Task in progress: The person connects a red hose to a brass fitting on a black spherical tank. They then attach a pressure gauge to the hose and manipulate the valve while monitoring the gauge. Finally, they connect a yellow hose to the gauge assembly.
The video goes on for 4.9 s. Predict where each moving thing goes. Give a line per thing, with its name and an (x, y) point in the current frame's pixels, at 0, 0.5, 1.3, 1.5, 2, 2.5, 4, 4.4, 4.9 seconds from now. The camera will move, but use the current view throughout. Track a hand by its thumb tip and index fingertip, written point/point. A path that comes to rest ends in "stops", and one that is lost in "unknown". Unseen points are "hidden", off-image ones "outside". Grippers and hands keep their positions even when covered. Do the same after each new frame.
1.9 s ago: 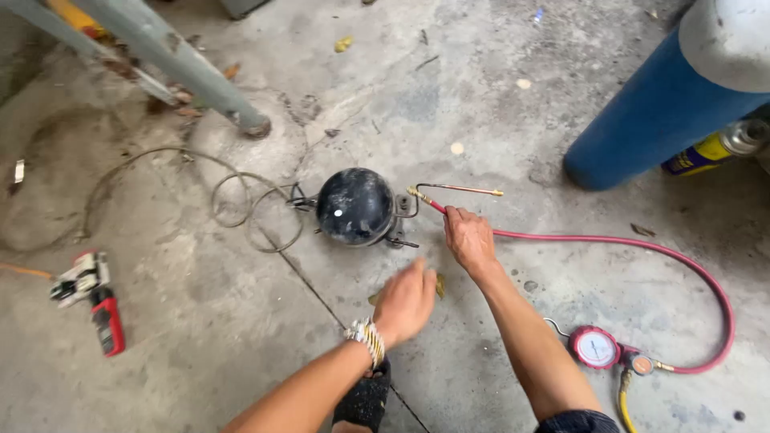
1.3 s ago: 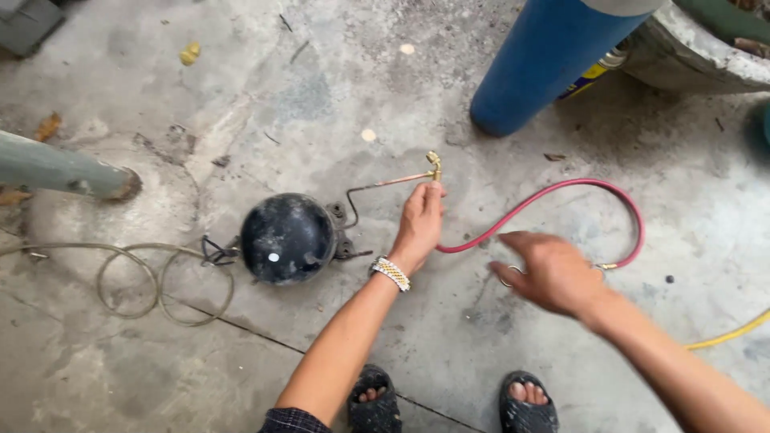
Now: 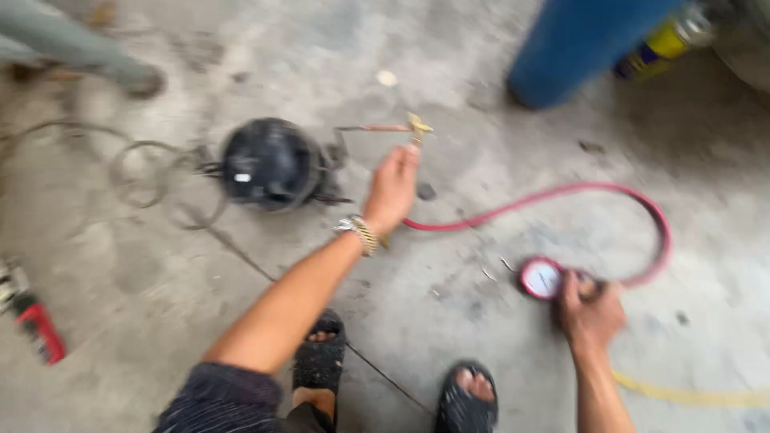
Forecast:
red hose with brass fitting: (553, 191) (566, 191) (585, 226) (592, 236) (573, 249) (571, 255) (574, 258) (564, 240) (562, 242)
red pressure gauge with valve: (553, 280) (564, 279) (645, 265) (671, 270) (664, 266) (684, 272) (695, 275) (604, 299) (563, 300)
yellow hose: (692, 397) (692, 397) outside outside outside outside outside (735, 396) (674, 398)
left hand: (410, 150)/(415, 167) (397, 149)/(403, 171) (439, 163)/(446, 186) (459, 168)/(463, 191) (455, 176)/(459, 199) (454, 178)/(458, 202) (450, 172)/(453, 194) (414, 146)/(426, 160) (426, 142)/(412, 172)
right hand: (571, 273)/(589, 291) (564, 308)/(603, 271) (637, 281)/(688, 287) (659, 287)/(709, 299) (654, 283)/(707, 300) (668, 287)/(722, 308) (674, 289)/(716, 309) (602, 316)/(640, 325) (567, 313)/(603, 309)

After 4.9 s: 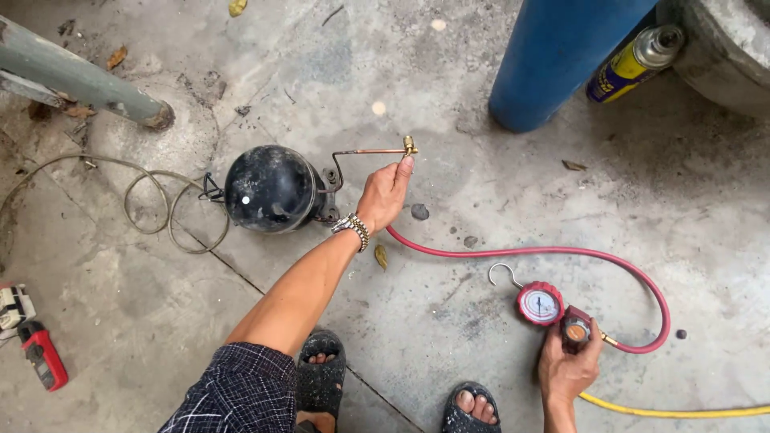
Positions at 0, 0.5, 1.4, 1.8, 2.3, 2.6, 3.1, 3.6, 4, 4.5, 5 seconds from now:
red hose with brass fitting: (541, 250) (544, 231) (537, 226) (532, 226) (526, 225) (527, 225) (528, 229) (568, 238) (601, 230) (662, 220) (671, 243)
red pressure gauge with valve: (552, 312) (548, 306) (550, 305) (546, 303) (545, 304) (545, 304) (547, 303) (548, 300) (534, 292) (546, 251) (558, 263)
yellow hose: (674, 414) (680, 413) (682, 413) (733, 409) (769, 403) (765, 404) (751, 404) (733, 404) outside outside outside
left hand: (409, 159)/(398, 188) (399, 151)/(378, 178) (393, 144)/(378, 175) (389, 145)/(382, 184) (387, 139)/(381, 176) (389, 138)/(381, 175) (386, 141)/(382, 175) (478, 202)/(447, 238) (541, 241)/(498, 260) (574, 232)/(527, 255) (567, 241)/(536, 277)
right hand: (558, 325)/(593, 321) (552, 310)/(588, 308) (568, 300)/(579, 299) (562, 299)/(577, 295) (557, 297)/(573, 292) (558, 297)/(574, 291) (556, 300)/(576, 294) (548, 294)/(579, 295) (540, 280)/(569, 285) (542, 249)/(569, 239) (556, 252)/(580, 258)

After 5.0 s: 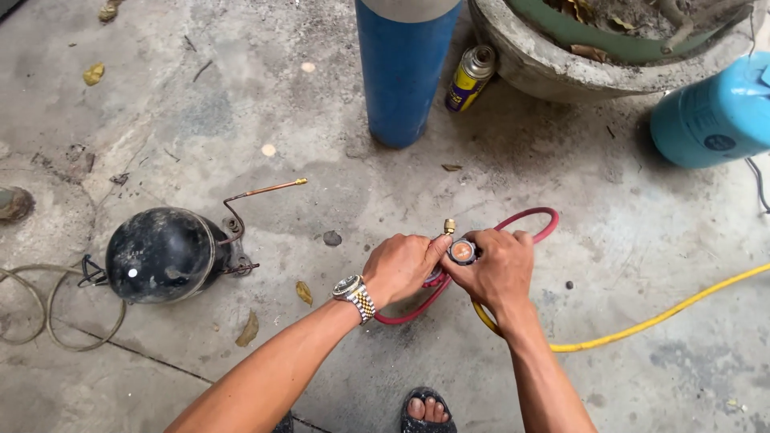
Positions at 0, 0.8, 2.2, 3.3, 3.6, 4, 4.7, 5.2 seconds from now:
red hose with brass fitting: (517, 216) (562, 200) (627, 170) (438, 260) (441, 267) (440, 273) (445, 274) (448, 273)
red pressure gauge with valve: (451, 256) (474, 226) (529, 200) (493, 224) (491, 231) (491, 236) (492, 241) (492, 242)
yellow hose: (650, 322) (694, 306) (733, 274) (697, 286) (694, 289) (697, 288) (690, 289) (690, 289)
left hand: (444, 235)/(433, 273) (482, 199)/(452, 231) (555, 159)/(498, 181) (500, 171)/(462, 202) (503, 182)/(466, 210) (500, 188)/(464, 215) (503, 195)/(465, 220) (503, 194)/(464, 222)
right hand: (447, 246)/(467, 247) (474, 210)/(488, 220) (532, 183)/(556, 184) (498, 214)/(527, 209) (496, 220)/(524, 215) (494, 228)/(522, 220) (496, 232)/(523, 222) (496, 234)/(523, 222)

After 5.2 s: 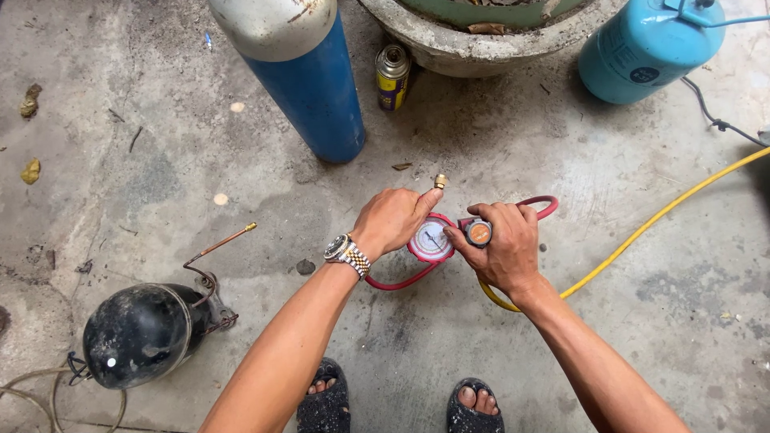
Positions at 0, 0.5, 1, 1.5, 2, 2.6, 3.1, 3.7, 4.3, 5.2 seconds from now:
red hose with brass fitting: (409, 281) (412, 288) (417, 296) (421, 295) (418, 294) (417, 295) (419, 296) (417, 293) (410, 286) (406, 286)
yellow hose: (635, 236) (665, 217) (695, 227) (693, 232) (690, 233) (691, 232) (693, 231) (671, 220) (610, 247) (598, 251)
left hand: (438, 192)/(414, 225) (425, 193)/(414, 224) (423, 193)/(397, 235) (425, 198)/(391, 233) (423, 199)/(390, 234) (423, 201)/(391, 234) (425, 199)/(390, 232) (433, 199)/(416, 228) stops
right hand: (448, 229)/(470, 210) (441, 231)/(463, 213) (436, 237)/(466, 219) (436, 242)/(468, 222) (435, 243)/(467, 223) (437, 243)/(468, 221) (438, 243)/(469, 221) (442, 240)/(465, 217) (447, 235)/(468, 213) (447, 235)/(469, 212)

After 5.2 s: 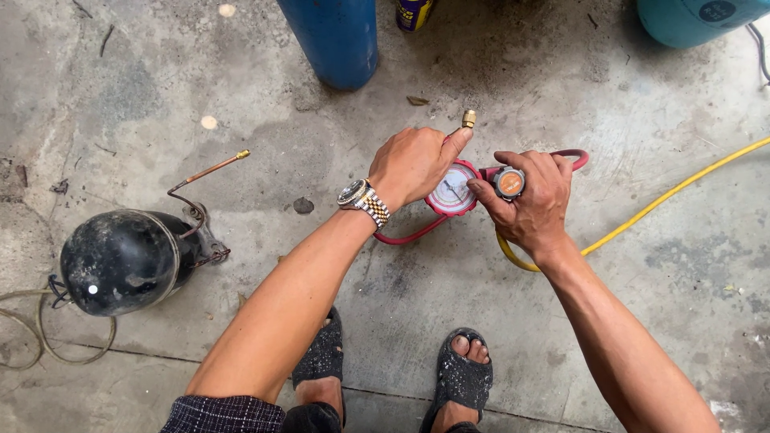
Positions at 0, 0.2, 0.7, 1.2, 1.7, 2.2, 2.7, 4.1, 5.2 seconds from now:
yellow hose: (644, 213) (642, 214) (643, 213) (648, 209) (651, 214) (667, 208) (672, 202) (656, 210) (653, 211)

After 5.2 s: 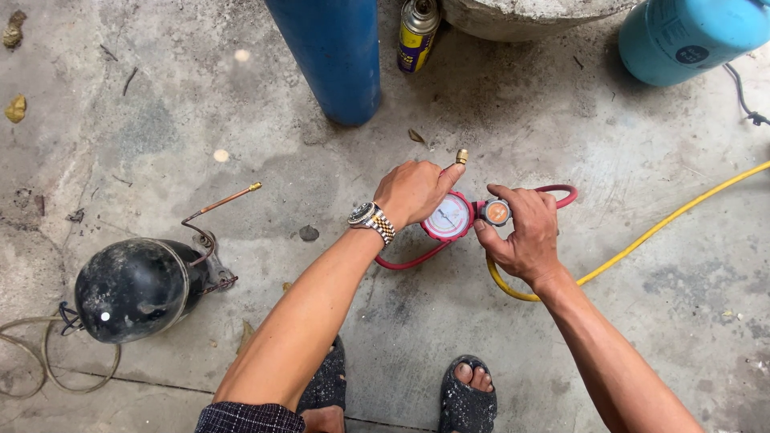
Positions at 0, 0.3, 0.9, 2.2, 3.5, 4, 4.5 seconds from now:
yellow hose: (641, 239) (640, 240) (667, 232) (665, 237) (663, 234) stops

